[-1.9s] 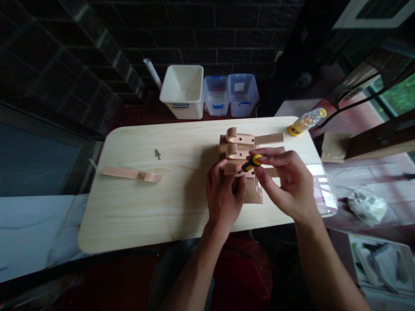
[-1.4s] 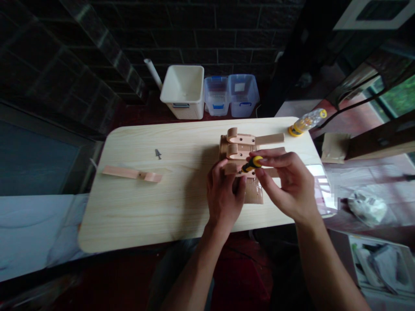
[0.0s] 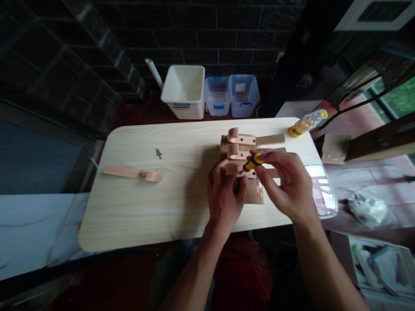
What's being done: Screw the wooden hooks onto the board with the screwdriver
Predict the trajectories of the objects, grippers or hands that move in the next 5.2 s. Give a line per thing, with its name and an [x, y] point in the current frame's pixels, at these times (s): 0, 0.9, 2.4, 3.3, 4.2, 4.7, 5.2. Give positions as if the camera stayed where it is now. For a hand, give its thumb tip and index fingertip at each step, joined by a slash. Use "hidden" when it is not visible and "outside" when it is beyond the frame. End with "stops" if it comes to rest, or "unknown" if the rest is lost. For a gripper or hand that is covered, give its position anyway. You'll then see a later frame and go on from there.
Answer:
right hand: [256, 173]/[259, 163] [256, 173]/[252, 156] [259, 172]/[261, 163] [257, 172]/[259, 163] [260, 171]/[261, 163] [258, 173]/[262, 166] [257, 172]/[257, 163]

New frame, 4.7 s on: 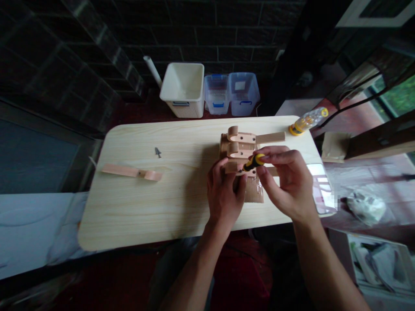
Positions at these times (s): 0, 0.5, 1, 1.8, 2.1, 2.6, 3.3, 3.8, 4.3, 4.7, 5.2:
yellow and black screwdriver: [252, 162] [251, 161] [252, 163] [251, 162] [251, 162] [252, 162] [255, 163] [254, 161] [256, 159] [261, 163] [260, 164]
right hand: [258, 171]/[263, 164] [257, 170]/[257, 162] [257, 173]/[258, 165] [256, 172]/[253, 160] [257, 170]/[247, 152] [256, 169]/[249, 156] [259, 170]/[250, 155] [259, 167]/[252, 152] [258, 167]/[250, 152] [265, 169]/[258, 151] [264, 172]/[257, 151]

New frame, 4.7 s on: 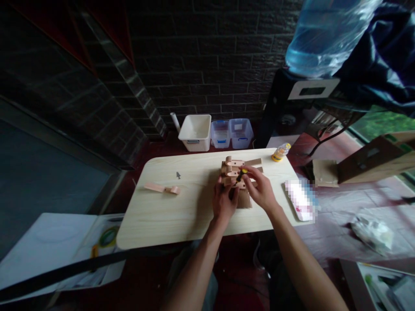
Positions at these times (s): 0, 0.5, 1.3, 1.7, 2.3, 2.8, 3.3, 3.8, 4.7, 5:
right hand: [243, 177]/[239, 168] [244, 179]/[240, 168] [243, 184]/[237, 174] [245, 186]/[238, 176] [242, 185]/[236, 174] stops

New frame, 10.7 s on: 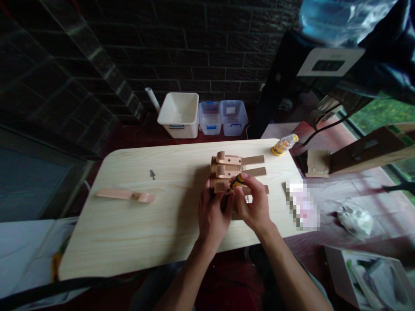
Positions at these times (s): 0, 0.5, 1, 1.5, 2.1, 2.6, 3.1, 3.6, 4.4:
right hand: [236, 190]/[241, 177] [238, 191]/[241, 176] [235, 190]/[241, 177] [235, 191]/[242, 175] [237, 191]/[243, 175] [236, 191]/[243, 177] [243, 190]/[244, 180] [238, 191]/[244, 181] [244, 188]/[233, 181]

